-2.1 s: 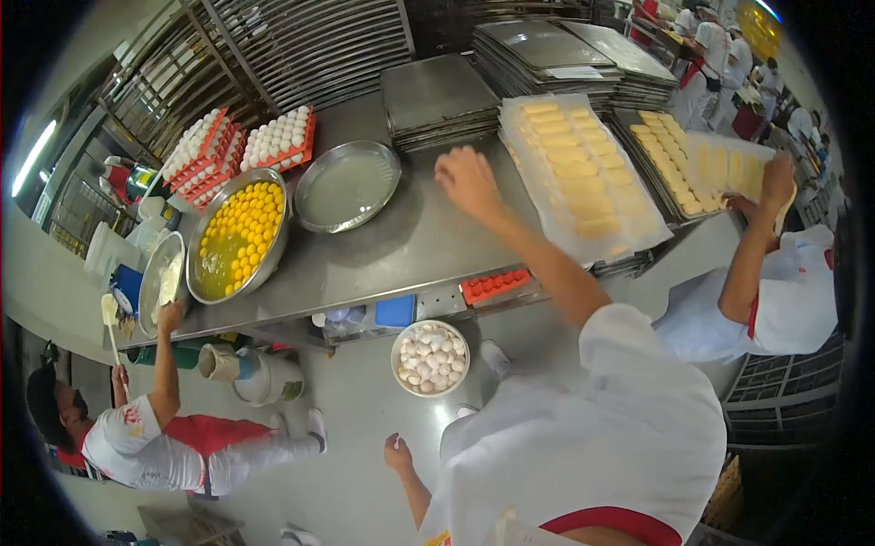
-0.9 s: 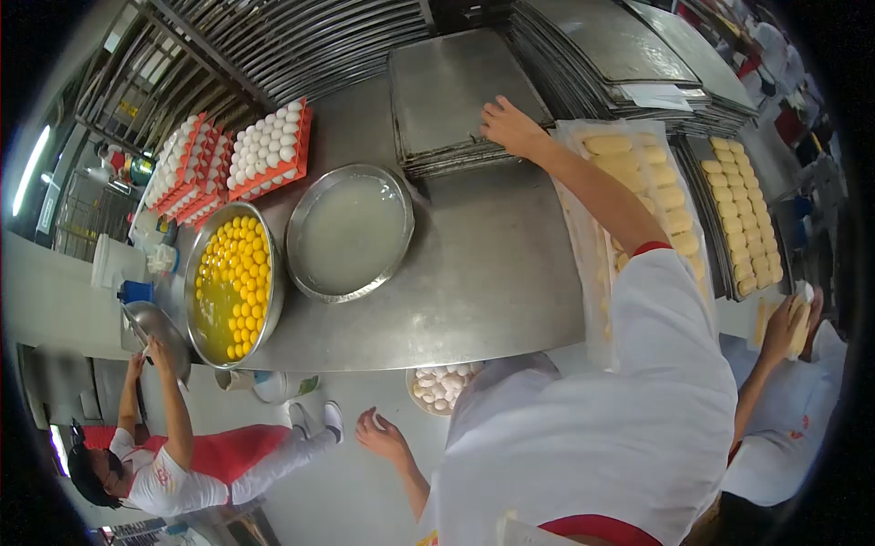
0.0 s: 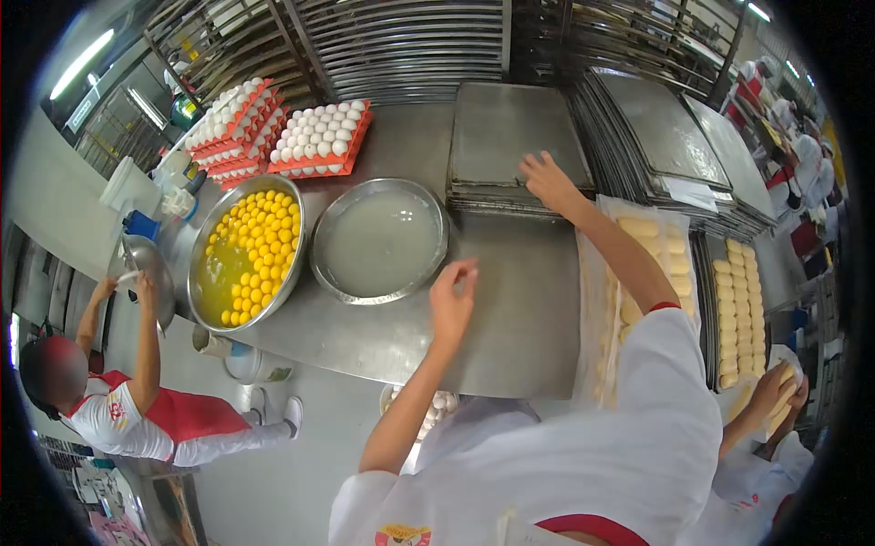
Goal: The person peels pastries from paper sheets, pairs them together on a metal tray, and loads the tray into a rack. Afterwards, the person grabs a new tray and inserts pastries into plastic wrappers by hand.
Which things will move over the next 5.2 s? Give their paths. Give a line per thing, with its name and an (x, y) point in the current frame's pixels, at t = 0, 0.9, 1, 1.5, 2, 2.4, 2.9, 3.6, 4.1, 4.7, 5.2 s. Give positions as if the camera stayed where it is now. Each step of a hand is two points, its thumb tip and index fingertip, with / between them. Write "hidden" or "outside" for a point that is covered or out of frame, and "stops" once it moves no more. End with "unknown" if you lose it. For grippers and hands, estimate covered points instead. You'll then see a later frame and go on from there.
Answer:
metal baking tray: (517, 134) (515, 123) (514, 126) (456, 246) (421, 426) (455, 446) (476, 439) (498, 398) (491, 439) (430, 443) (525, 286)
metal baking tray: hidden hidden hidden hidden hidden hidden hidden hidden (732, 431) (732, 431) (744, 335)
left hand: (477, 273)/(474, 261) (490, 151)/(482, 149) (488, 159)/(480, 159) (389, 370)/(389, 357) (373, 503)/(367, 489) (399, 502)/(391, 489) (417, 493)/(419, 488) (451, 464)/(453, 450) (430, 493)/(438, 476) (380, 538)/(387, 519) (444, 384)/(455, 361)
right hand: (542, 188)/(539, 183) (591, 148)/(598, 130) (622, 145)/(631, 130) (601, 285)/(581, 272) (517, 472)/(508, 462) (529, 480)/(525, 470) (542, 465)/(538, 455) (558, 480)/(560, 470) (558, 482)/(546, 466) (636, 507)/(625, 503) (722, 388)/(717, 393)

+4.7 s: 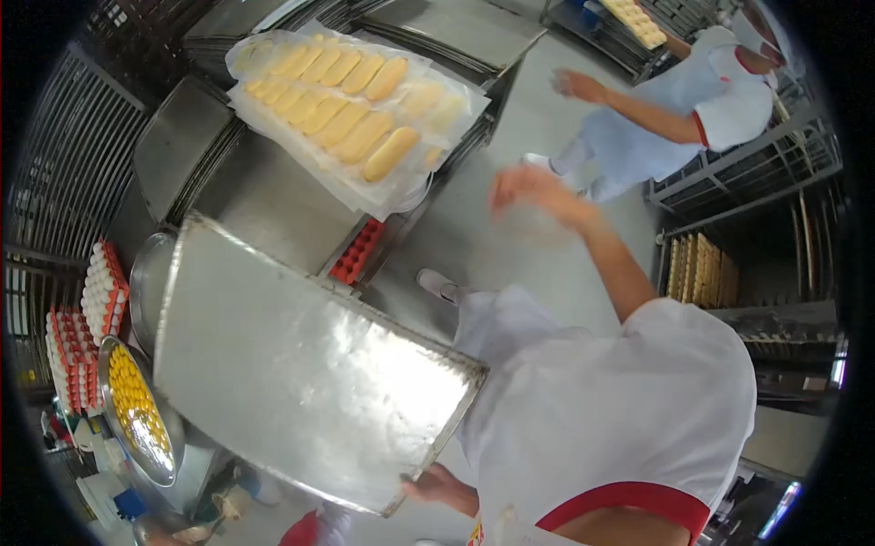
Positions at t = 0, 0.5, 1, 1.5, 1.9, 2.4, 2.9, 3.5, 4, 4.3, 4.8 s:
metal baking tray: (304, 369) (167, 214) (180, 137) (178, 130) (177, 146) stops
metal baking tray: (458, 27) (461, 16) (462, 5) outside outside (225, 304) (302, 397) (336, 311) (297, 269) (292, 252) (276, 240)
left hand: (398, 480)/(387, 459) (189, 312)/(190, 292) (174, 184)/(182, 175) (169, 172)/(165, 191) (214, 152)/(207, 137) (298, 466)/(271, 447) (334, 493)/(314, 477) (296, 400)/(299, 380) (322, 413)/(311, 390) (316, 385)/(301, 370) (268, 304)/(258, 303)
right hand: (504, 192)/(495, 205) (505, 63)/(509, 71) (516, 33)/(501, 38) (509, 15)/(500, 18) (542, 37)/(520, 30) (445, 336)/(401, 298) (453, 358)/(426, 326) (456, 329)/(443, 297) (397, 280)/(411, 248) (414, 258)/(415, 244) (389, 90)/(369, 83)

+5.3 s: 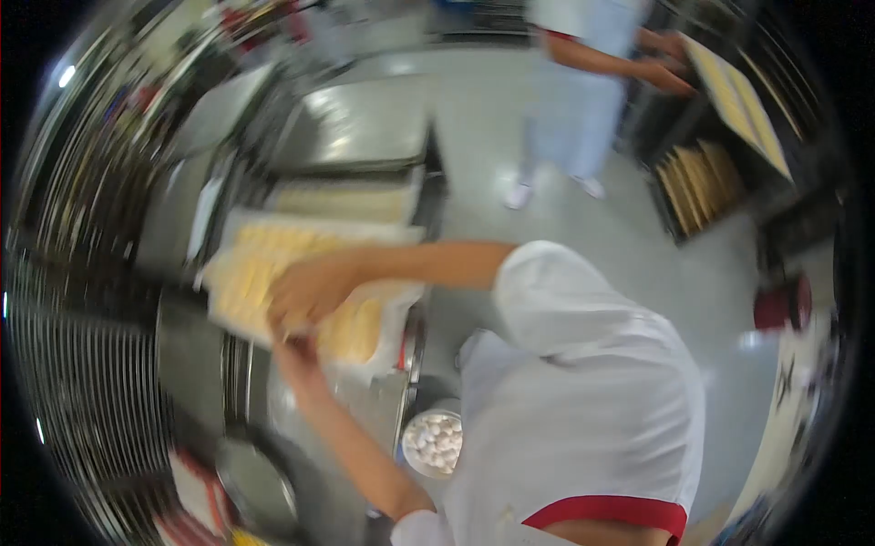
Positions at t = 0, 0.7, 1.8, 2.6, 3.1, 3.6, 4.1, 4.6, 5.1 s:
white paper pastry sheet: (294, 321) (311, 374) (336, 463) (354, 501) outside outside outside outside (440, 545)
oblong yellow pastry: hidden hidden hidden (317, 437) (372, 479) (379, 480) stops
oblong yellow pastry: hidden hidden hidden (330, 443) (351, 461) (364, 473) (358, 471) (365, 475) (365, 475)
oblong yellow pastry: hidden hidden hidden (338, 498) outside outside outside (432, 543) (420, 540)
left hand: (275, 317)/(285, 305) (296, 387)/(300, 371) (345, 508)/(350, 487) (347, 537)/(341, 527) outside outside outside outside outside
right hand: (310, 324)/(292, 317) (327, 394)/(309, 384) (369, 493)/(348, 488) (311, 445)/(302, 432) (382, 483)/(363, 481) (379, 482)/(360, 478) (362, 466)/(348, 467) (383, 522)/(369, 520) outside

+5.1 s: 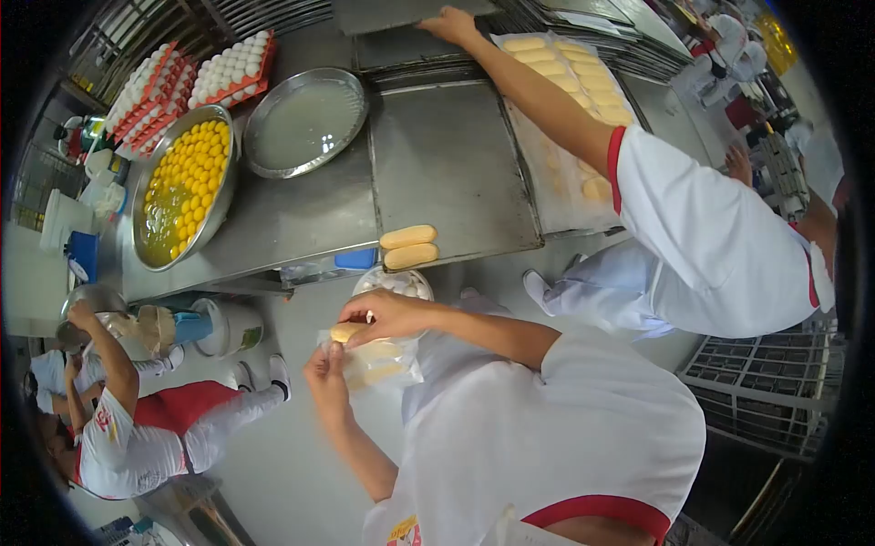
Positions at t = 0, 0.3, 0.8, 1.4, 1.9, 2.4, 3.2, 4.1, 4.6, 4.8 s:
white paper pastry sheet: (372, 358) (380, 337) (344, 366) (356, 339) (354, 319) (361, 321) (348, 343) (375, 298) (350, 295) (347, 303)
oblong yellow pastry: (350, 332) (371, 264) (397, 212) (403, 222) stops
oblong yellow pastry: hidden hidden (342, 349) (358, 322) (358, 296) (396, 207) stops
oblong yellow pastry: hidden hidden hidden hidden hidden (332, 317) (346, 318) (470, 207) (472, 243) (463, 246)
oblong yellow pastry: hidden hidden hidden hidden hidden hidden hidden (357, 265) (347, 297) (346, 300)
left hand: (334, 344)/(343, 343) (334, 345)/(341, 338) (300, 373)/(312, 353) (330, 331)/(336, 321) (345, 313)/(356, 306) (331, 334)/(338, 320) (332, 329)/(331, 323) (338, 298)/(345, 277) (328, 313)/(324, 306) (327, 316)/(328, 310)
right hand: (352, 348)/(342, 329) (370, 257)/(362, 263) (397, 221)/(387, 204) (370, 291)/(365, 279) (363, 312)/(359, 290) (394, 202)/(388, 202) (402, 210)/(395, 196) (464, 198)/(451, 192) (478, 253)/(474, 231) (468, 256)/(464, 237)

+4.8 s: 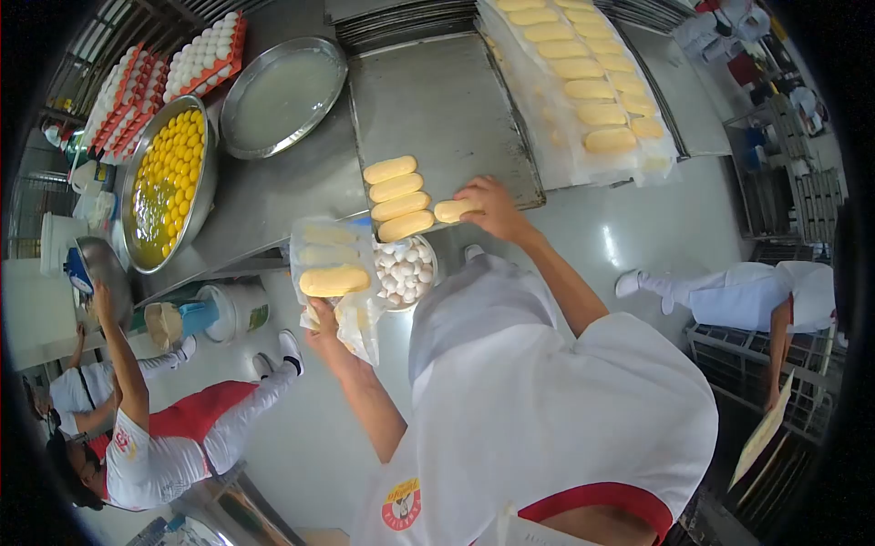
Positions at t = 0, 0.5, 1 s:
white paper pastry sheet: (336, 283) (366, 289) (368, 270)
oblong yellow pastry: (335, 280) (357, 260) (380, 235)
left hand: (316, 300)/(319, 291) (354, 276)/(355, 279) (356, 262)/(358, 255)
right hand: (464, 219)/(459, 200) (372, 286)/(356, 248) (378, 246)/(366, 224)

